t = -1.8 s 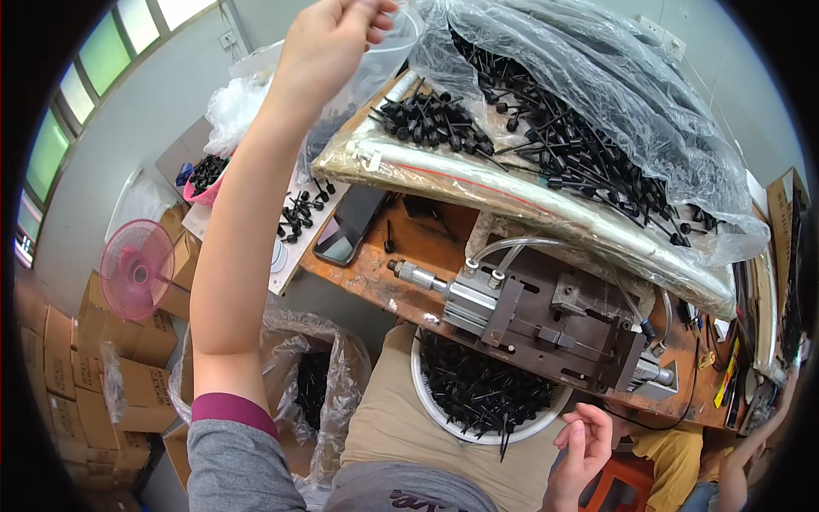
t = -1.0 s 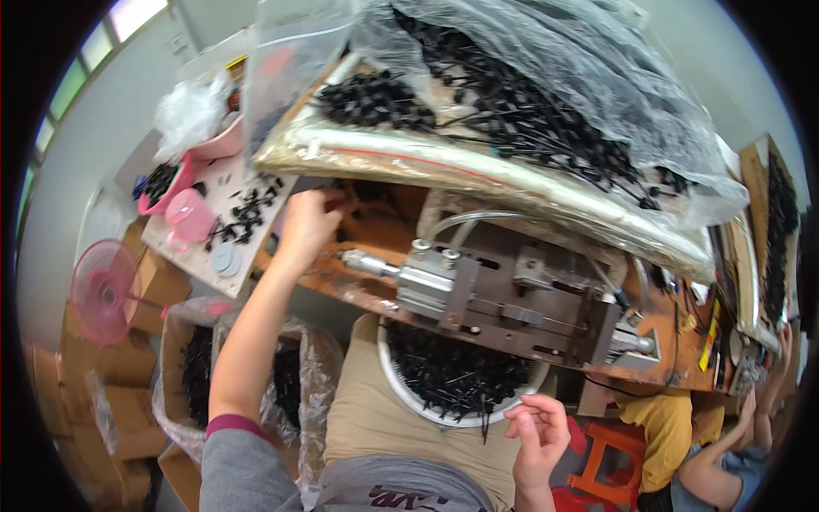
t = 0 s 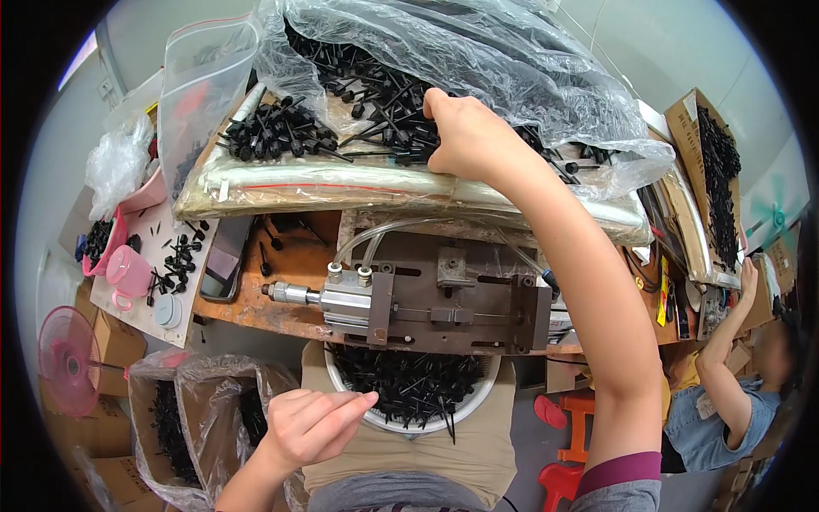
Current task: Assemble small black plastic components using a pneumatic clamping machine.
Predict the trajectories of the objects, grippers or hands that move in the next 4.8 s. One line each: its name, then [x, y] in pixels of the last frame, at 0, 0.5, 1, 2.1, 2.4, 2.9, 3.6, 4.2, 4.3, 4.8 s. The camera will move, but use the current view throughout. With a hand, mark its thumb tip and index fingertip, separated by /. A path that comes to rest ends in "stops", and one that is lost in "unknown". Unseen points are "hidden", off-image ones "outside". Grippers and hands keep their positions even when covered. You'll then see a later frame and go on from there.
black plastic stem with cap: hidden hidden [531, 114] [452, 306] [452, 305] [466, 342] [406, 441] hidden hidden hidden
black plastic stem with cap: hidden hidden [517, 114] [544, 390] [547, 398] [498, 397] [455, 346] [453, 305] stops
black plastic stem with cap: hidden hidden [541, 126] [560, 326] [559, 331] [559, 353] [516, 367] [518, 373] [489, 389] [483, 356]
left hand: [352, 407]/[370, 394] [366, 414]/[382, 404] [375, 418]/[395, 406] [446, 375]/[450, 356] [446, 369]/[450, 352] [455, 389]/[456, 374] [453, 405]/[453, 382] [446, 368]/[449, 352] stops
right hand: [446, 154]/[435, 114] [480, 153]/[472, 126] [522, 130]/[528, 128] [527, 357]/[532, 342] [530, 362]/[534, 348] [516, 372]/[516, 360] [481, 370]/[493, 355] [481, 396]/[504, 373] [476, 403]/[489, 384] [474, 399]/[480, 381]

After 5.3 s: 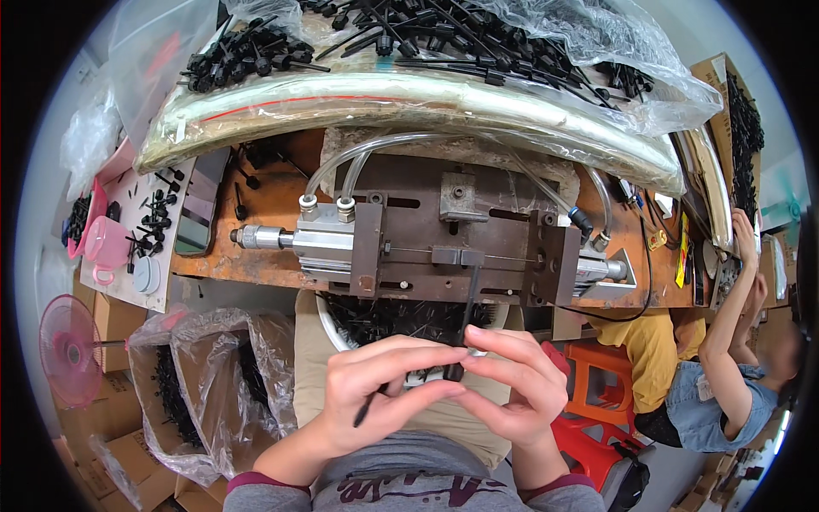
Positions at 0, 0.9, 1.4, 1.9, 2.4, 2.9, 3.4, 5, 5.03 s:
black plastic stem with cap: [366, 406] [379, 471] [380, 472] [378, 471] [375, 473] [385, 462] hidden [469, 371] [468, 367]
black plastic stem with cap: [466, 326] [470, 368] [477, 366] [475, 367] [473, 374] [469, 344] [453, 362] [455, 245] [454, 245]
left hand: [454, 394]/[458, 354] [443, 433]/[461, 416] [434, 427]/[453, 412] [428, 425]/[448, 412] [432, 429]/[447, 417] [429, 413]/[444, 400] [444, 400]/[444, 380] [430, 331]/[434, 313] [435, 329]/[438, 311]
right hand: [457, 381]/[472, 351] [497, 326]/[480, 331] [505, 328]/[486, 336] [498, 333]/[485, 345] [492, 349]/[482, 351] [471, 347]/[466, 340] [474, 341]/[454, 340] [518, 355]/[510, 350] [520, 355]/[511, 350]

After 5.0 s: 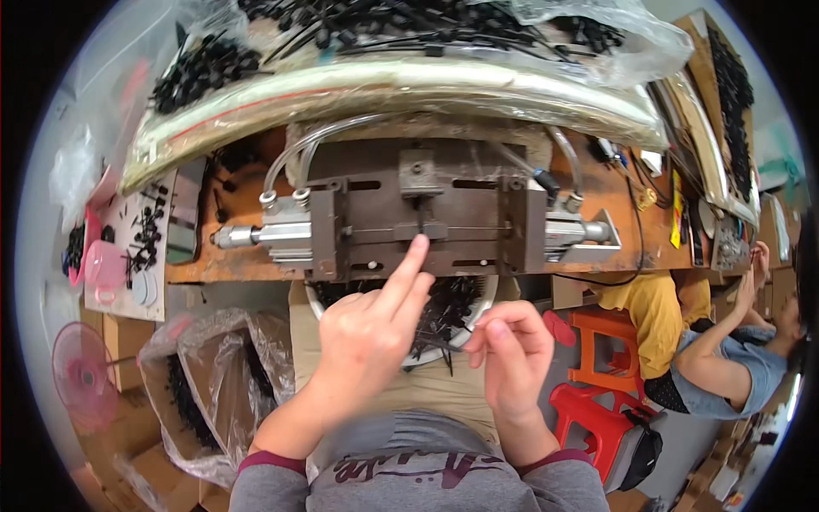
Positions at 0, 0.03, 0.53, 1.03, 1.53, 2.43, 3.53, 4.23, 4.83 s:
black plastic stem with cap: [444, 346] [443, 341] [455, 334] [439, 320] [454, 349] [463, 333] [457, 339] [425, 231] [426, 219]
left hand: [406, 308]/[407, 290] [411, 306]/[411, 288] [421, 299]/[423, 279] [432, 336]/[436, 285] [425, 397]/[434, 373] [433, 398]/[437, 380] [430, 404]/[434, 383] [425, 311]/[425, 288] [424, 300]/[426, 274]
right hand: [493, 326]/[484, 321] [495, 325]/[486, 320] [477, 337]/[482, 312] [464, 323]/[464, 307] [483, 308]/[479, 308] [491, 288]/[469, 303] [477, 316]/[462, 319] [466, 318]/[456, 303] [453, 326]/[444, 316]

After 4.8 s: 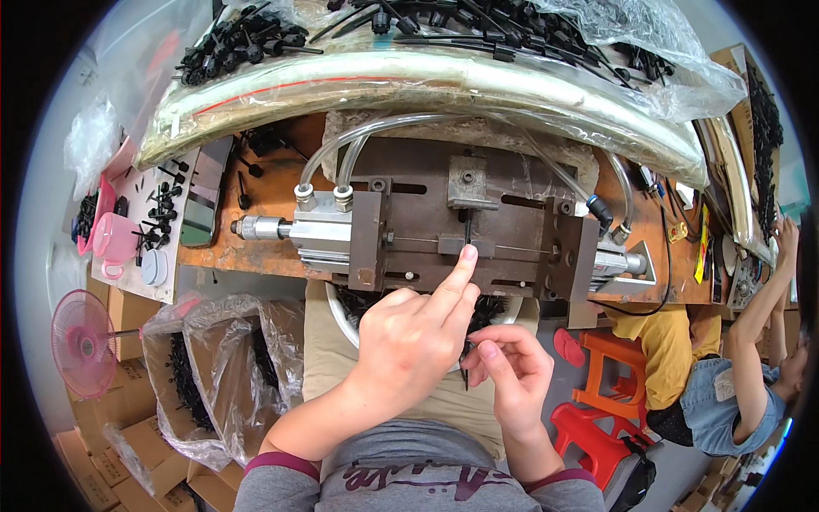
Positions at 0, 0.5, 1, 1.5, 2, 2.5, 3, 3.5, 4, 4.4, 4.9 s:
black plastic stem with cap: [468, 232] [518, 315] [385, 336] [204, 275] [241, 194] [234, 192] stops
black plastic stem with cap: hidden hidden hidden hidden hidden hidden [470, 42] outside [490, 363] [468, 280] [466, 231]
black plastic stem with cap: hidden hidden hidden hidden hidden hidden [470, 42] outside [515, 351] [521, 344] [539, 351]
black plastic stem with cap: hidden hidden hidden hidden hidden hidden [471, 48] outside [508, 347] [499, 369] [515, 391]
left hand: [456, 317]/[462, 290] [473, 392]/[477, 370] [383, 385]/[368, 373] [226, 291]/[202, 263] [230, 195]/[224, 187] [209, 243]/[180, 215] [316, 334]/[297, 325] [365, 353]/[349, 334] [465, 405]/[485, 355] [454, 352]/[460, 326] [457, 314]/[463, 294]
right hand: [483, 347]/[475, 336] [527, 325]/[510, 306] unknown

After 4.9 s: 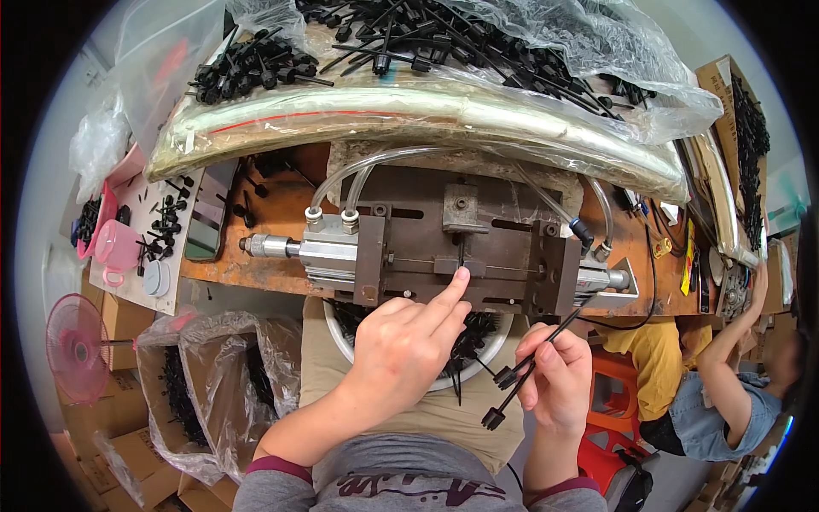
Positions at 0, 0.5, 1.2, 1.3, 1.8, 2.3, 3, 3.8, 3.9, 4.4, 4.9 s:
black plastic stem with cap: [529, 358] [506, 358] [463, 263] [464, 261] [460, 256] [493, 315] hidden hidden hidden hidden hidden
black plastic stem with cap: [508, 398] [498, 397] [485, 370] [487, 372] [496, 364] [498, 387] [478, 407] [461, 377] [458, 337] [460, 251] [459, 251]
left hand: [452, 330]/[458, 310] [452, 344]/[463, 317] [451, 345]/[456, 323] [451, 339]/[456, 317] [447, 332]/[451, 312] [454, 405]/[474, 370] [452, 431]/[475, 420] [443, 414]/[450, 394] [449, 385]/[454, 366] [451, 328]/[455, 310] [453, 328]/[454, 312]
right hand: [539, 347]/[523, 346] [501, 347]/[494, 349] [519, 339]/[510, 318] [526, 340]/[515, 319] [557, 340]/[535, 322] [543, 338]/[525, 325] [522, 360]/[494, 351] [481, 374]/[465, 365] [488, 368]/[472, 357] [525, 336]/[520, 324] [584, 96]/[582, 71]

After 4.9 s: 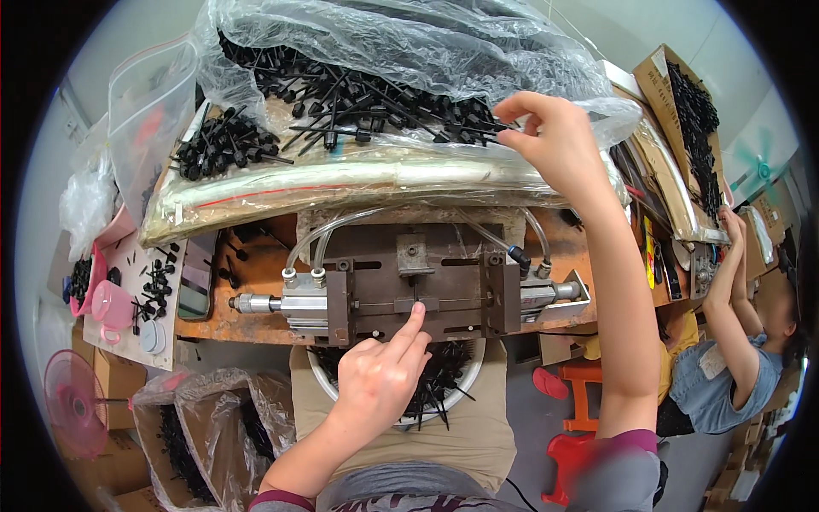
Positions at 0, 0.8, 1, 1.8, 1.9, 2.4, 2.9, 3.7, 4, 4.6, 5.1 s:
black plastic stem with cap: hidden hidden hidden hidden hidden hidden [536, 96] [443, 374] [411, 306] [418, 292] [417, 291]
bunch of black plastic stems: hidden hidden hidden hidden hidden [498, 73] [547, 90] [493, 331] [524, 313] [498, 352] [487, 359]
left hand: [421, 358]/[419, 343] [420, 417]/[419, 403] [419, 431]/[417, 415] [404, 423]/[406, 408] [402, 421]/[403, 406] [402, 422]/[399, 403] [415, 423]/[421, 387] [416, 422]/[422, 386] [421, 380]/[418, 357] [421, 357]/[421, 341] [423, 360]/[420, 339]
right hand: [508, 134]/[504, 111] [481, 136]/[478, 129] [488, 134]/[485, 131] [480, 118]/[479, 120] [484, 111]/[482, 112] [506, 91]/[508, 82] [526, 102]/[538, 88] [465, 342]/[451, 332] [509, 318]/[502, 298] [474, 352]/[483, 348] [455, 358]/[475, 357]

